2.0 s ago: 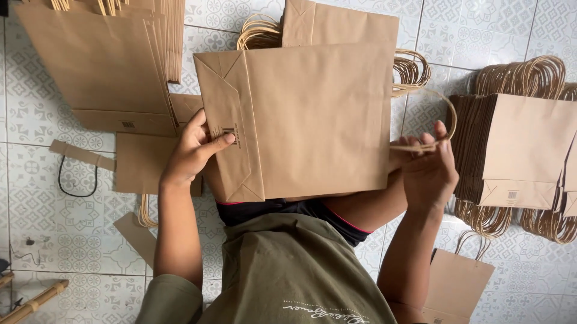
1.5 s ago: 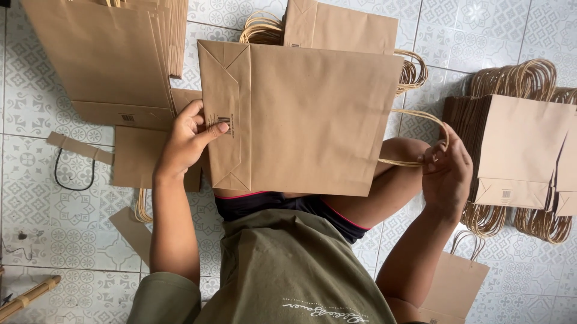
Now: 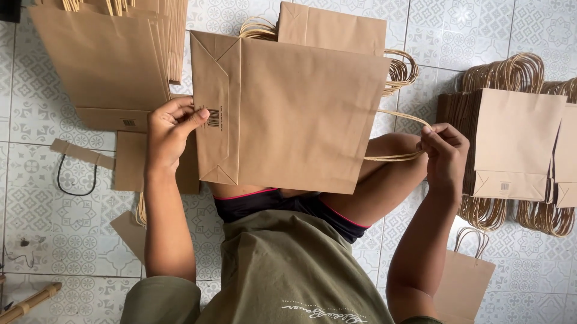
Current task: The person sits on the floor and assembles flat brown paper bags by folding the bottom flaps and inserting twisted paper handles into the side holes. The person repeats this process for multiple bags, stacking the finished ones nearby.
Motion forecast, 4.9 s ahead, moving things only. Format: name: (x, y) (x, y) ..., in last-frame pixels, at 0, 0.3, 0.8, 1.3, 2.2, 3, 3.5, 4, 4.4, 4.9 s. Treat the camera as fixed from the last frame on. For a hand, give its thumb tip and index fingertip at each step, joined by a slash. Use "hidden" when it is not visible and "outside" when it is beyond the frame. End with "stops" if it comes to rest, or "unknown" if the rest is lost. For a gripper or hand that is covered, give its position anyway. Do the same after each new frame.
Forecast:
brown paper bag with twisted handles: (285, 115) (285, 100) (304, 62) (309, 62) (321, 64) (321, 64) (324, 62) (328, 68) stops
left hand: (205, 115)/(200, 105) (218, 90)/(210, 82) (255, 44)/(245, 33) (262, 38)/(256, 29) (279, 43)/(270, 30) (282, 46)/(274, 31) (281, 44)/(274, 26) (282, 59)/(280, 42) (283, 63)/(281, 45) (279, 59)/(280, 44)
right hand: (429, 130)/(427, 133) (410, 96)/(411, 103) (402, 45)/(404, 43) (382, 42)/(390, 43) (369, 50)/(381, 46) (366, 51)/(381, 45) (366, 53)/(381, 42) (288, 65)/(289, 47) (284, 30)/(285, 12) (282, 79)/(281, 61)

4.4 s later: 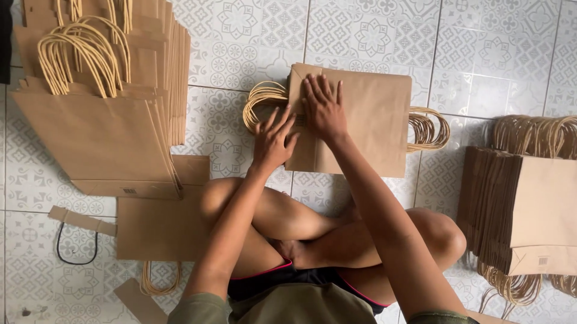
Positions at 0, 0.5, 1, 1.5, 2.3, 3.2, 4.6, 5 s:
brown paper bag with twisted handles: (99, 146) (99, 146) (99, 146) (99, 146) (99, 146) (98, 180) (368, 266) (370, 311)
left hand: (299, 134)/(297, 114) (295, 129)/(297, 114) (293, 134)/(292, 116) (180, 199)/(185, 191) (89, 213)/(55, 209) (67, 257)/(60, 248) outside outside
right hand: (302, 100)/(303, 79) (299, 153)/(298, 134) (307, 191)/(310, 173) (268, 216)/(264, 212) (118, 225)/(143, 196) (144, 217)/(151, 185) outside outside

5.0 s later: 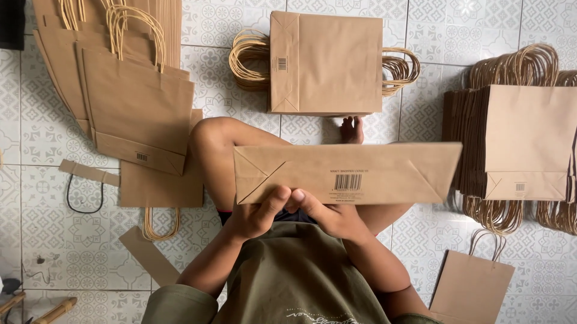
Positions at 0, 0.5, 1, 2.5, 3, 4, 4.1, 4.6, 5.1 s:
brown paper bag with twisted handles: (344, 171) (328, 152) (313, 163) (321, 161) (318, 163) (330, 117) (321, 123) (374, 105) (308, 130)
left hand: (284, 191)/(291, 209) (266, 179)/(262, 204) (285, 180)/(270, 211) (262, 191)/(255, 194) (239, 184)/(245, 171) (246, 185)/(197, 123) (247, 186)/(191, 117) (263, 158)/(248, 114) (270, 150)/(257, 169)
right hand: (296, 195)/(291, 199) (397, 171)/(375, 168) (338, 174)/(323, 193) (400, 172)/(435, 130) (416, 190)/(403, 200) (396, 208)/(413, 194) (403, 204)/(439, 140) (425, 150)/(463, 130) (328, 211)/(312, 198)

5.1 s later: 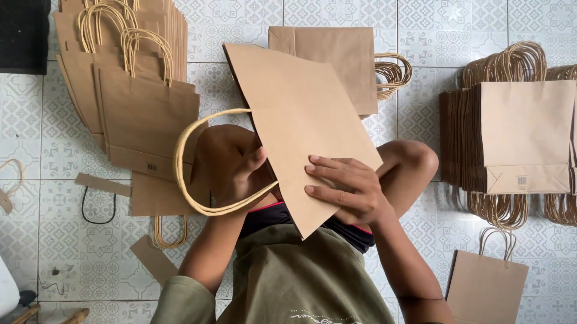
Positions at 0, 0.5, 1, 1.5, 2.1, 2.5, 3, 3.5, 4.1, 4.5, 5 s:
brown paper bag with twisted handles: (302, 131) (326, 89) (339, 74) (333, 91) (359, 80) (363, 126) (336, 178) (298, 129) (314, 71) (317, 74) (320, 68)
left hand: (265, 149)/(254, 168) (305, 173)/(320, 141) (319, 137)/(328, 94) (255, 104)/(253, 57) (346, 161)/(326, 95) (262, 106)/(257, 83) (264, 147)/(263, 128) (251, 114)/(239, 95) (266, 60)/(253, 34) (275, 53)/(260, 36) (282, 58)/(267, 40)
right hand: (321, 203)/(305, 192) (309, 174)/(332, 123) (330, 135)/(356, 96) (412, 128)/(433, 81) (377, 119)/(377, 115) (382, 156)/(392, 169) (388, 131)/(406, 149) (404, 105)/(389, 102) (406, 39)/(408, 37) (371, 59)/(382, 54) (360, 52)/(376, 51)

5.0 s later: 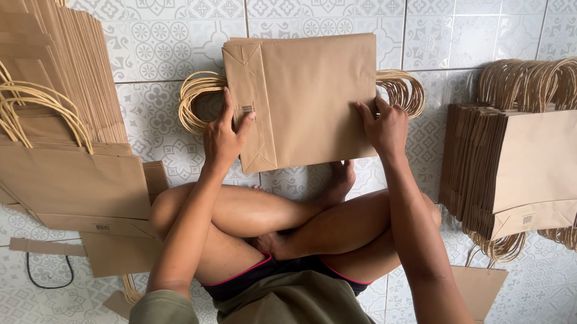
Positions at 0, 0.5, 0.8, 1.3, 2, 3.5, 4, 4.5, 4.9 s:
brown paper bag with twisted handles: (302, 102) (301, 100) (317, 112) stops
brown paper bag with twisted handles: (77, 189) (77, 189) (77, 189) (77, 189) (86, 225) (311, 313) outside outside outside
left hand: (251, 117)/(228, 90) (244, 124)/(223, 100) (169, 175)/(172, 157) (62, 262)/(48, 256) (37, 281)/(21, 271) outside outside outside outside
right hand: (354, 104)/(375, 98) (340, 115)/(363, 113) (341, 148)/(347, 142) (145, 245)/(152, 227) (114, 235)/(125, 213) outside outside outside outside

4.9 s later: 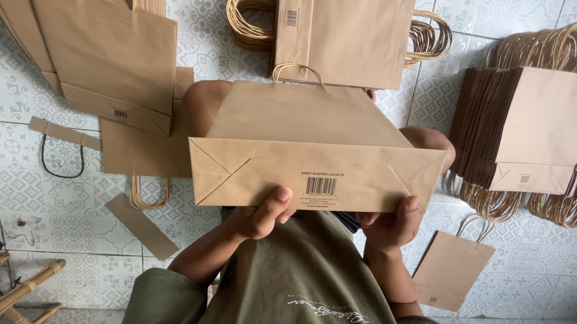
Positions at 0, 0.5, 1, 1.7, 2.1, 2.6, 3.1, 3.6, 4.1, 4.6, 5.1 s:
brown paper bag with twisted handles: (316, 142) (337, 152) (311, 147) (337, 120) (339, 121) (336, 90) (274, 70) (287, 60) (337, 51) (361, 95) (364, 116)
left hand: (289, 192)/(278, 224) (276, 194)/(278, 218) (241, 185)/(250, 211) (218, 195)/(236, 153) (259, 135)/(260, 110) (333, 185)/(325, 111) (226, 109)/(237, 89) (235, 98)/(229, 76) (288, 141)/(289, 150) (320, 186)/(343, 141) (290, 104)/(286, 82)
right hand: (416, 194)/(372, 215) (358, 209)/(331, 222) (421, 192)/(399, 183) (396, 151)/(417, 122) (385, 150)/(401, 131) (345, 162)/(332, 108) (355, 128)/(390, 92) (373, 133)/(381, 113) (431, 83)/(428, 47) (438, 63)/(449, 31) (434, 91)/(434, 64)

